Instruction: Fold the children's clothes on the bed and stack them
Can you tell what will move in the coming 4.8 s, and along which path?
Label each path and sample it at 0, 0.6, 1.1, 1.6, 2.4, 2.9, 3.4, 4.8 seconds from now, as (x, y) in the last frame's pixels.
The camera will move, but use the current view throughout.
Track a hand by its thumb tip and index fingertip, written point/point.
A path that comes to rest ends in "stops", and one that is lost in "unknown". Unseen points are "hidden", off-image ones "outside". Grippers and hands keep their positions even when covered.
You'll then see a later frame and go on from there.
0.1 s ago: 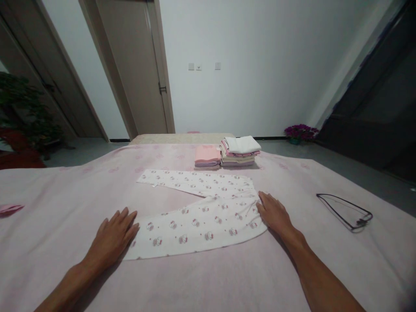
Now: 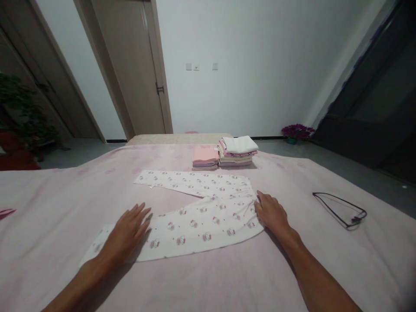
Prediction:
left hand: (146, 224)/(150, 212) (228, 241)/(231, 217) (227, 243)/(230, 218) (211, 250)/(218, 223) (173, 251)/(188, 226) (198, 197)/(202, 194) (206, 195)/(209, 188) unknown
right hand: (258, 202)/(258, 192) (259, 202)/(262, 199) (228, 198)/(229, 187) (231, 197)/(232, 186) unknown

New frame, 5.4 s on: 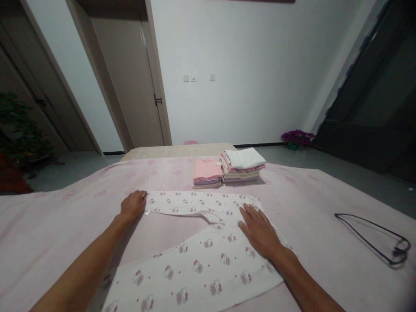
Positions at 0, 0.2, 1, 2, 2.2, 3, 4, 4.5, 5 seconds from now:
white patterned children's pants: (207, 231) (207, 231) (198, 237) (195, 272) (192, 275) (191, 230) (196, 232) stops
left hand: (145, 195)/(147, 194) (145, 194)/(148, 191) (116, 210)/(117, 208) (67, 291)/(69, 288) (83, 290)/(73, 294) (110, 230)/(106, 224) (207, 204)/(205, 205) (205, 200)/(204, 201) (204, 199)/(203, 200)
right hand: (241, 223)/(240, 210) (241, 223)/(240, 210) (261, 203)/(256, 202) (283, 226)/(278, 223) (270, 231)/(273, 229) (258, 210)/(259, 204) (251, 219)/(244, 215) (251, 219)/(244, 215) (242, 238)/(244, 243)

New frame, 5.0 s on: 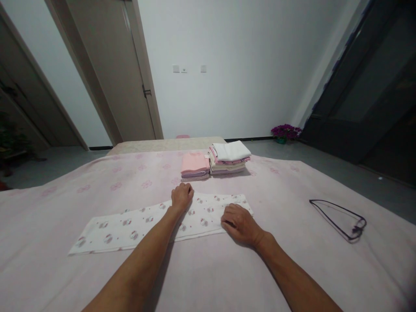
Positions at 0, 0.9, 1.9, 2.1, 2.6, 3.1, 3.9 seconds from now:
white patterned children's pants: (182, 221) (173, 216) (174, 216) (174, 216) (174, 218) (174, 218) (173, 222)
left hand: (191, 190)/(190, 191) (184, 238)/(186, 239) (180, 235)/(182, 237) (175, 235)/(177, 239) (173, 240)/(176, 244) (177, 238)/(178, 242) (99, 227)/(100, 229)
right hand: (224, 224)/(226, 228) (248, 226)/(236, 225) (247, 222)/(242, 223) (250, 222)/(241, 222) (253, 228)/(245, 228) (241, 227)/(234, 228) (222, 223)/(218, 214)

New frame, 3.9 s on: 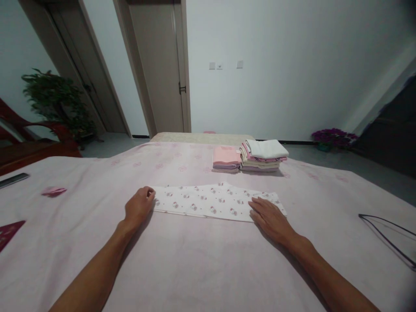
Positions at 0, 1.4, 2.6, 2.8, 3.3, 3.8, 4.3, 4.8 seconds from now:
white patterned children's pants: (208, 202) (205, 195) (207, 196) (207, 195) (214, 197) stops
left hand: (154, 192)/(153, 194) (137, 194)/(136, 194) (143, 197)/(136, 202) (143, 195)/(139, 199) (169, 202)/(166, 202) (167, 201)/(167, 204) (171, 197)/(175, 195) (173, 202)/(170, 196)
right hand: (253, 213)/(249, 205) (200, 211)/(199, 213) (200, 216)/(196, 219) (201, 215)/(195, 218) stops

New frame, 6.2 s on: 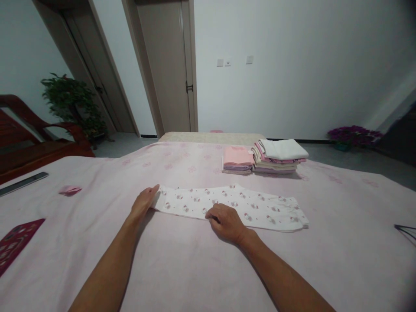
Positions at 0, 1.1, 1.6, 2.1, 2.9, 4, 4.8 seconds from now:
white patterned children's pants: (224, 200) (223, 201) (221, 204) (221, 205) (219, 205) (239, 208) (247, 202)
right hand: (216, 219)/(209, 220) (214, 221)/(209, 223) (243, 204)/(244, 192) (275, 209)/(275, 196) (278, 208)/(277, 198) (271, 211)/(263, 204) (228, 203)/(224, 210)

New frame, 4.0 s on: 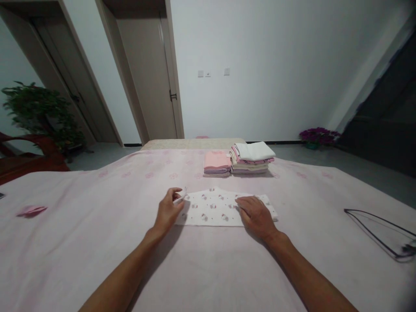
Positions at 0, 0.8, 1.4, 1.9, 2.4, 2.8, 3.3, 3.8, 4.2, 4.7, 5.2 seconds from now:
white patterned children's pants: (214, 209) (221, 202) (218, 204) (229, 207) (230, 208) (231, 209) (230, 209) (230, 208) (230, 209) (230, 210) (211, 205)
left hand: (182, 203)/(180, 193) (193, 213)/(196, 210) (183, 218)/(191, 202) (197, 220)/(206, 212) (200, 221)/(210, 216) (201, 223)/(211, 217) (202, 225)/(210, 218) (218, 228)/(222, 212) (214, 219)/(215, 207) (202, 197)/(198, 200) (183, 192)/(182, 193)
right hand: (243, 208)/(237, 203) (203, 205)/(201, 212) (218, 193)/(213, 188) (255, 203)/(247, 194) (263, 208)/(257, 195) (265, 209)/(259, 195) (264, 209)/(258, 197) (240, 218)/(236, 204) (244, 215)/(242, 202) (261, 205)/(268, 195) (245, 203)/(248, 189)

